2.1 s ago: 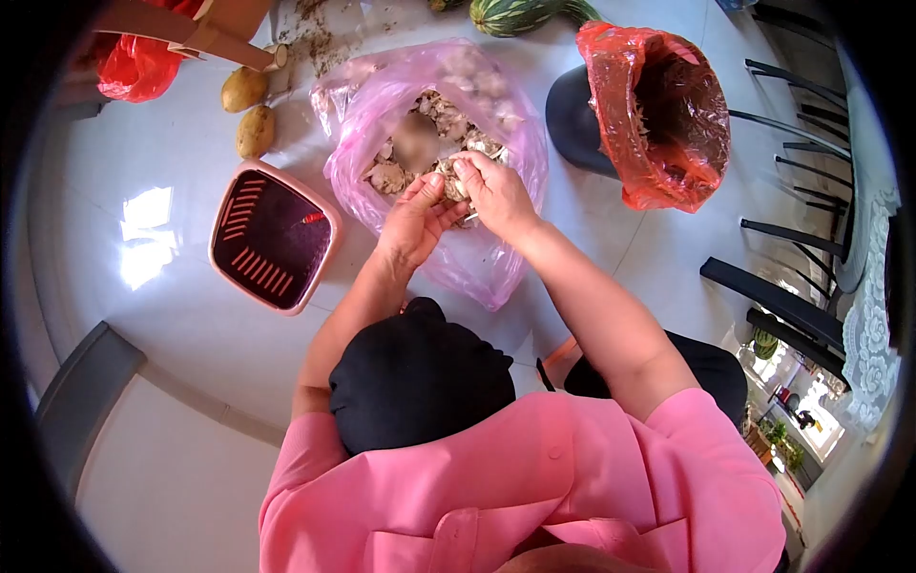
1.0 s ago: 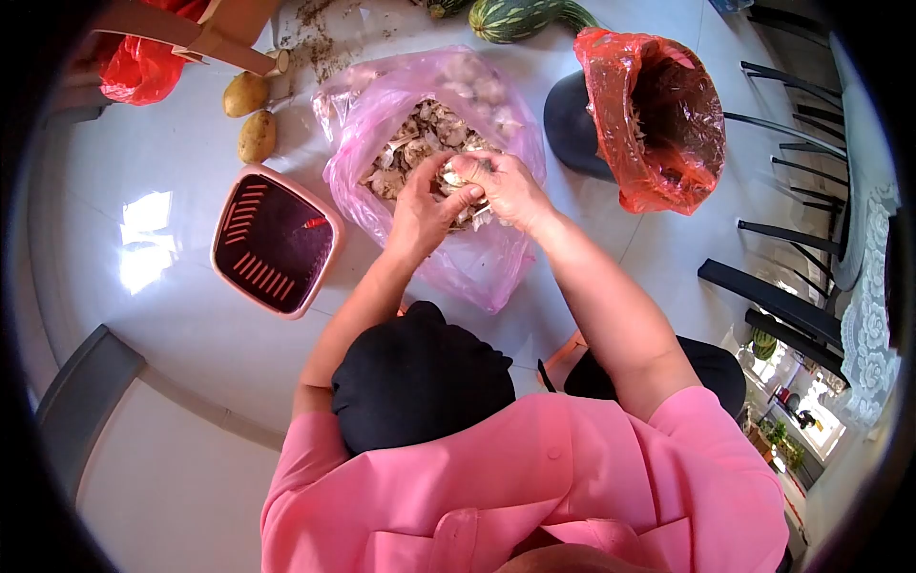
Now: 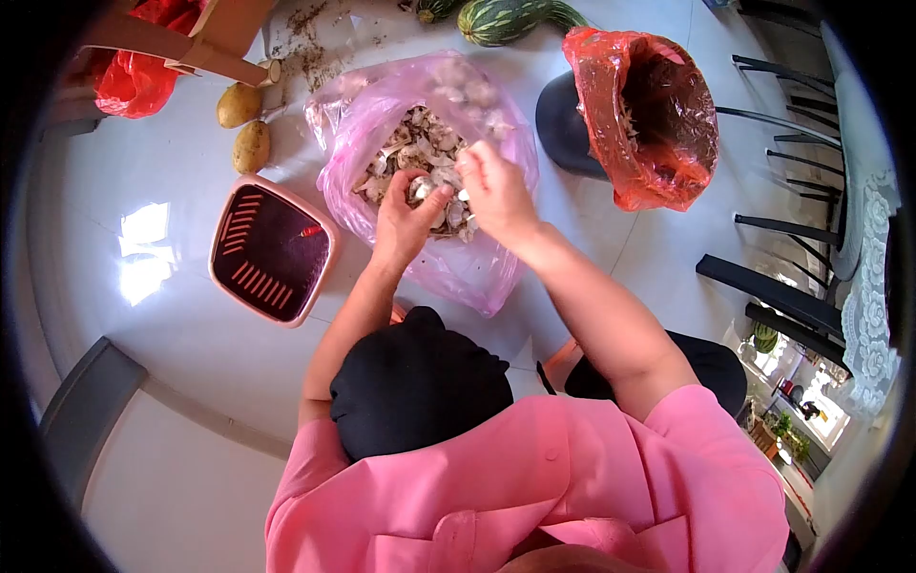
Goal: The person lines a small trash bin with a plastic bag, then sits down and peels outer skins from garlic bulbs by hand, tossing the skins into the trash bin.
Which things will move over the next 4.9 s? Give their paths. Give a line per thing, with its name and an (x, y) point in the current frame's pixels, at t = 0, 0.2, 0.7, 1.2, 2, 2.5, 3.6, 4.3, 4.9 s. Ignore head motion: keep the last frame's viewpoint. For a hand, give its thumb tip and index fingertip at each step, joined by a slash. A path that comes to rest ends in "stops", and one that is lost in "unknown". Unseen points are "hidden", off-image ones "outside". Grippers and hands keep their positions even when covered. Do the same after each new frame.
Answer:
garlic bulb: (424, 191) (415, 196) (424, 221) (420, 228) hidden hidden hidden hidden hidden
handful of garlic skins: (472, 152) (623, 125) hidden hidden hidden hidden hidden hidden hidden
handful of garlic skins and stalks: hidden hidden hidden hidden (462, 206) (448, 205) (653, 102) hidden hidden
left hand: (447, 192)/(426, 181) (435, 208)/(412, 181) (421, 208)/(410, 193) (411, 234)/(412, 208) (439, 209)/(434, 175) (431, 195)/(435, 188) (407, 211)/(401, 201) (401, 159)/(384, 140) (396, 180)/(398, 173)
right hand: (460, 160)/(467, 167) (651, 86)/(632, 94) (625, 90)/(630, 78) (479, 226)/(471, 214) (451, 219)/(460, 216) (447, 216)/(446, 220) (665, 113)/(665, 110) (429, 178)/(441, 158) (443, 176)/(449, 172)

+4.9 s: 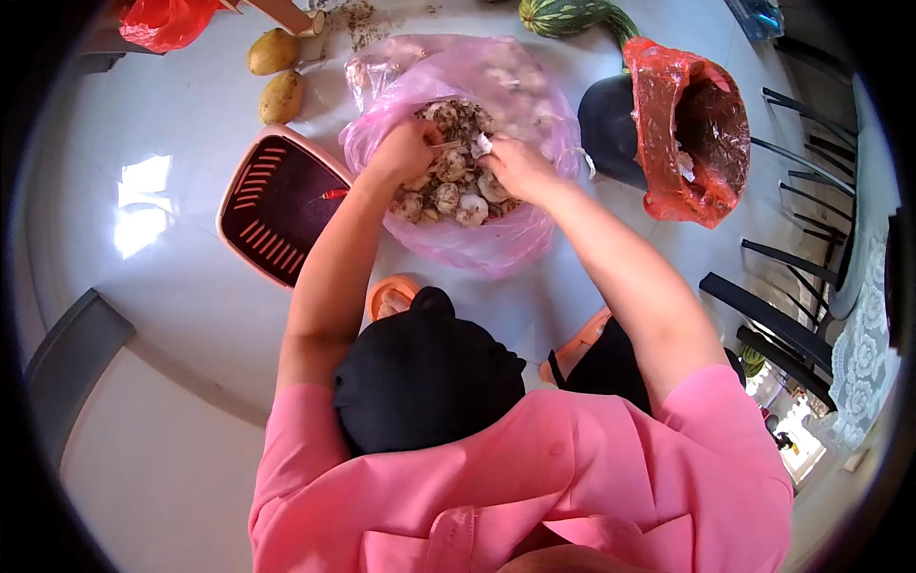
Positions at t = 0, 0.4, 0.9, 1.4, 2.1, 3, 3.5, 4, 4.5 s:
handful of garlic skins: (482, 145) (472, 124) (690, 116) (675, 136) (683, 139) hidden hidden hidden hidden
handful of garlic skins: hidden hidden hidden hidden hidden (478, 146) (492, 160) (497, 160) (511, 152)
left hand: (434, 153)/(437, 146) (456, 154)/(462, 126) (437, 134)/(443, 123) (494, 169)/(485, 158) (452, 122)/(443, 106) (452, 145)/(457, 139) (495, 162)/(480, 160) (478, 142)/(471, 152) (467, 139)/(466, 148)
right hand: (483, 157)/(488, 153) (449, 143)/(449, 134) (698, 102)/(674, 87) (651, 146)/(650, 135) (517, 163)/(536, 123) (482, 149)/(477, 152) (496, 139)/(480, 161) (494, 157)/(486, 155) (502, 162)/(499, 142)

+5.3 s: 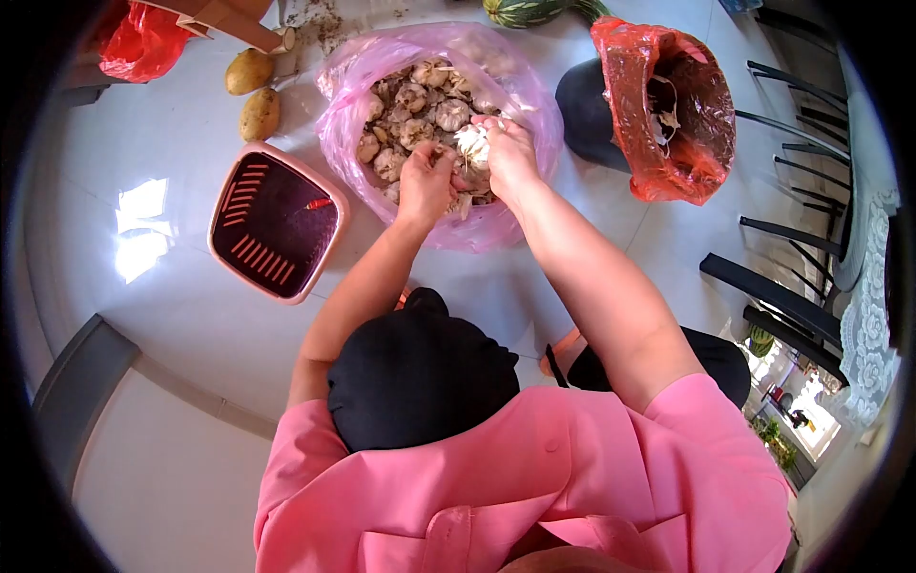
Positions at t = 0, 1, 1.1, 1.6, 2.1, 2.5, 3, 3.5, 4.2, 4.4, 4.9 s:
pink plastic bag of garlic: (439, 136) (439, 136) (439, 136) (440, 137) (454, 118) (426, 114) (424, 114) (418, 123) stops
garlic bulb with long stem: hidden hidden hidden hidden hidden hidden hidden (473, 135) (472, 166) (464, 176) (474, 181)
handful of garlic skins: (474, 143) (480, 166) (487, 162) (685, 113) (664, 122) hidden hidden hidden hidden hidden hidden
left hand: (456, 154)/(456, 156) (487, 188)/(470, 132) (501, 191)/(472, 120) (413, 90)/(384, 72) outside (383, 61)/(378, 46) (394, 69)/(387, 47) (416, 150)/(424, 119) (496, 181)/(463, 152) (486, 191)/(469, 163) (452, 169)/(475, 160)
right hand: (485, 116)/(471, 118) (484, 122)/(461, 133) (496, 122)/(482, 146) (691, 66)/(690, 92) (452, 108)/(444, 78) (489, 57)/(490, 41) (465, 68)/(461, 53) (482, 121)/(479, 108) (483, 113)/(493, 127) (532, 83)/(536, 98) (658, 115)/(688, 88)

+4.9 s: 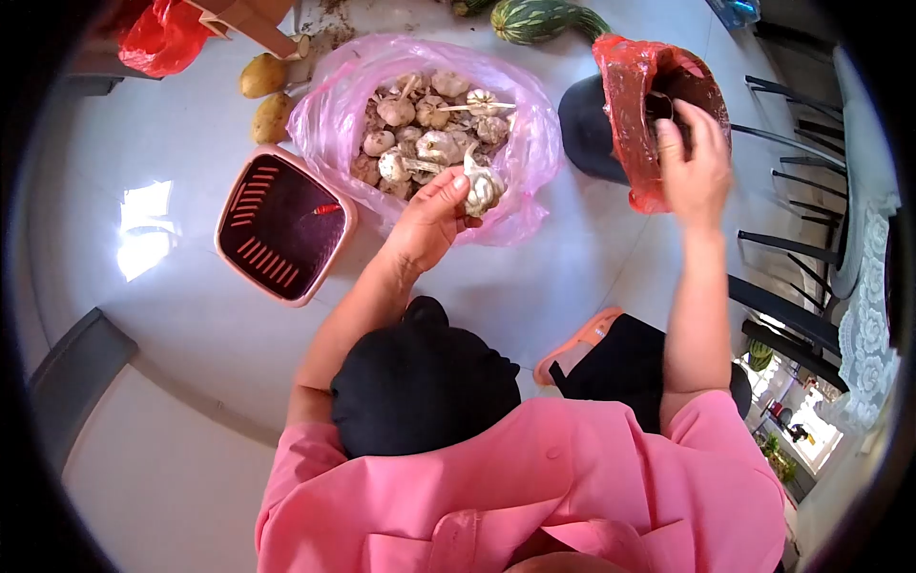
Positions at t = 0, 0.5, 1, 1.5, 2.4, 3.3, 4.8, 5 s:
garlic bulb with long stem: (479, 189) (484, 169) (545, 146) (691, 122) (717, 110) (697, 117) (708, 116) (696, 101)
left hand: (459, 177)/(480, 169) (445, 161)/(464, 169) (577, 176)/(540, 153) (726, 123)/(677, 117) (724, 138)/(722, 100) (691, 132)/(685, 114) (705, 135)/(716, 98) (719, 129)/(711, 89)
right hand: (654, 127)/(683, 100) (460, 173)/(479, 154) (561, 128)/(560, 133) (715, 117)/(686, 111) (738, 106)/(706, 107) (718, 102)/(676, 100) (679, 135)/(668, 121) (692, 131)/(686, 122)

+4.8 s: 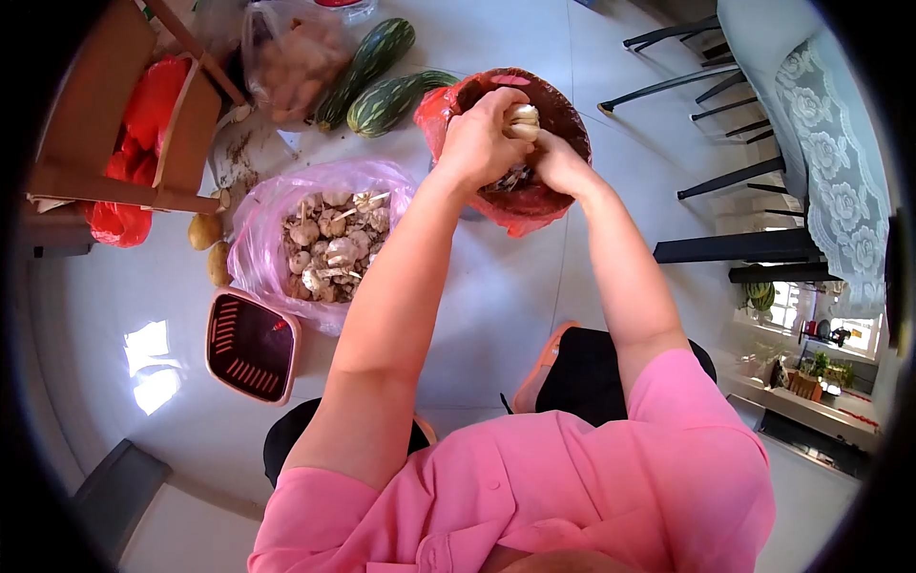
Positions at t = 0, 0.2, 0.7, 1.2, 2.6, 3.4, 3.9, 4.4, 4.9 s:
garlic bulb with long stem: (521, 122) (515, 112) (516, 106) (525, 112) (539, 105) (531, 82) (523, 78) (334, 181) (322, 267)
small piece of garlic: hidden hidden hidden hidden hidden hidden (545, 129) (370, 242) hidden
left hand: (524, 141)/(521, 100) (531, 128)/(511, 96) (496, 82)/(532, 107) (493, 83)/(516, 121) (531, 99)/(534, 103) (516, 72)/(528, 81) (513, 65)/(524, 72) (314, 170)/(337, 164) (331, 269)/(326, 260)
right hand: (520, 150)/(508, 143) (533, 139)/(528, 133) (533, 101)/(523, 109) (545, 102)/(527, 110) (508, 148)/(504, 145) (497, 144)/(497, 138) (559, 126)/(561, 137) (376, 244)/(390, 249) (322, 263)/(322, 253)

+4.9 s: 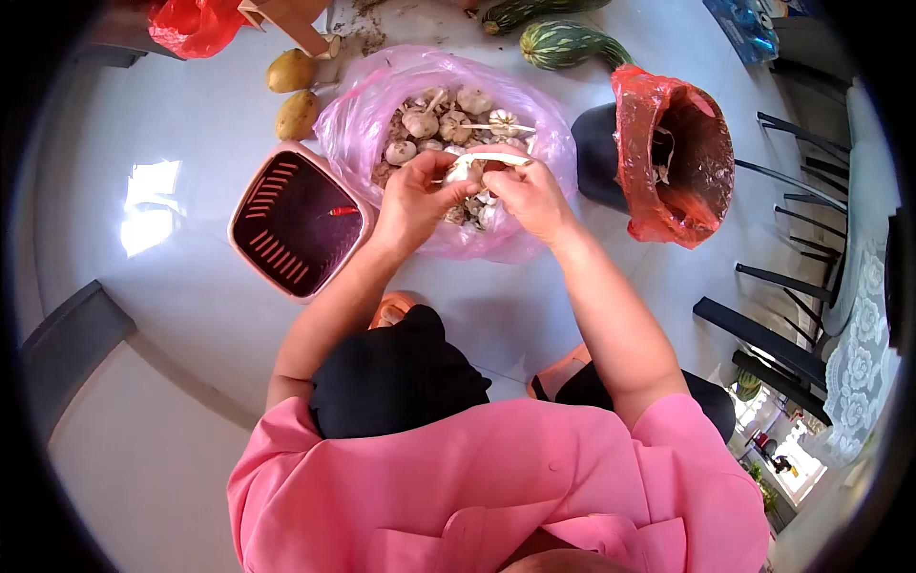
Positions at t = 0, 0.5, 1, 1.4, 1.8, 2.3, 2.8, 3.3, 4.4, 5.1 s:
garlic bulb with long stem: (462, 175) (454, 180) (459, 190) (409, 153) hidden hidden hidden hidden hidden hidden
dry garlic stalks and scraps: hidden hidden hidden hidden hidden hidden hidden hidden (459, 110) (682, 163)
left hand: (473, 183)/(464, 169) (472, 183)/(457, 166) (479, 207)/(470, 170) (416, 172)/(408, 130) (438, 166)/(438, 132) (459, 204)/(466, 178) (442, 152)/(426, 117) (412, 146)/(414, 134) (399, 160)/(385, 129) (447, 253)/(447, 193)
right hand: (476, 174)/(470, 159) (472, 163)/(465, 174) (517, 138)/(508, 147) (694, 158)/(696, 165) (518, 141)/(519, 136) (479, 139)/(487, 139) (498, 144)/(506, 142) (419, 134)/(421, 92) (452, 125)/(448, 117) (677, 148)/(670, 139)

